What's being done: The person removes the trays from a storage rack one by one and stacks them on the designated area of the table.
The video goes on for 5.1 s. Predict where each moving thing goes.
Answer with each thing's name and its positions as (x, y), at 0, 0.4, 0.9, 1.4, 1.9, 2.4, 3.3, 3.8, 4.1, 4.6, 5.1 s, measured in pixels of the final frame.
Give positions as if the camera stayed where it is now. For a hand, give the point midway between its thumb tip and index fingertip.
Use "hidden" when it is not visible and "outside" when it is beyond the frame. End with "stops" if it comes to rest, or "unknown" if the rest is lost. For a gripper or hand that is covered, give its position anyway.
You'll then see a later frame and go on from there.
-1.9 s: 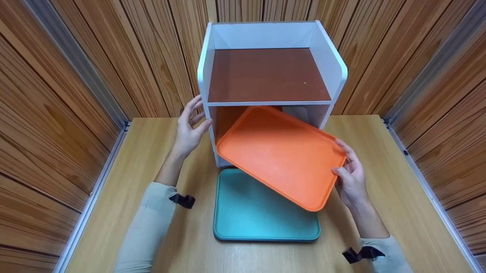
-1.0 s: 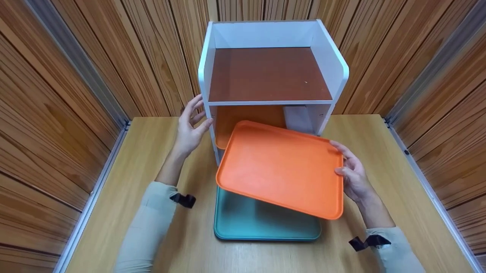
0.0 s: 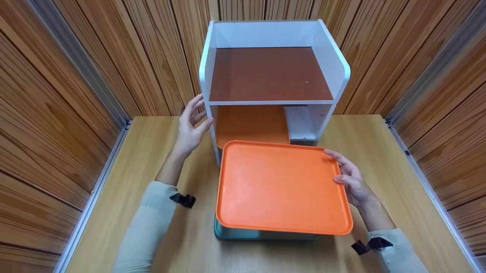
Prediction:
red-orange plastic tray: (282, 185) (280, 199) (277, 197) (275, 199) (274, 202) (270, 202) (268, 202) stops
right hand: (333, 166) (327, 173) (323, 175) (319, 178) (316, 180) (311, 181) (312, 181) (311, 181) (310, 181) (307, 181) (306, 183)

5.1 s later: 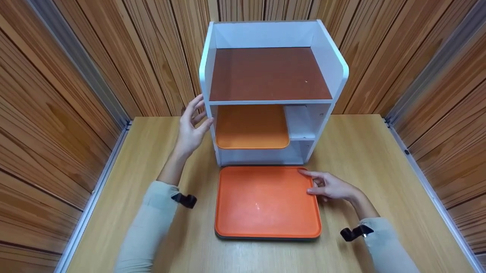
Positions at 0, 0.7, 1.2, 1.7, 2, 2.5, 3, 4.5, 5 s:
light orange plastic tray: (251, 118) (251, 118) (251, 118) (251, 118) (251, 118) (251, 118) (251, 118) (253, 120) (260, 123)
right hand: (306, 182) (315, 174) (313, 161) (302, 158) (290, 159) (275, 155) (265, 148) (262, 141) (276, 141)

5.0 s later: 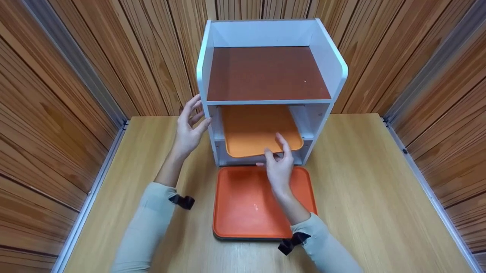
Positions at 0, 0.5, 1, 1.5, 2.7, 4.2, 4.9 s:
light orange plastic tray: (258, 123) (263, 126) (267, 129) (271, 136) (276, 150) (271, 189) (271, 199)
right hand: (275, 141) (289, 143) (297, 147) (305, 154) (322, 159) (317, 174) (313, 186)

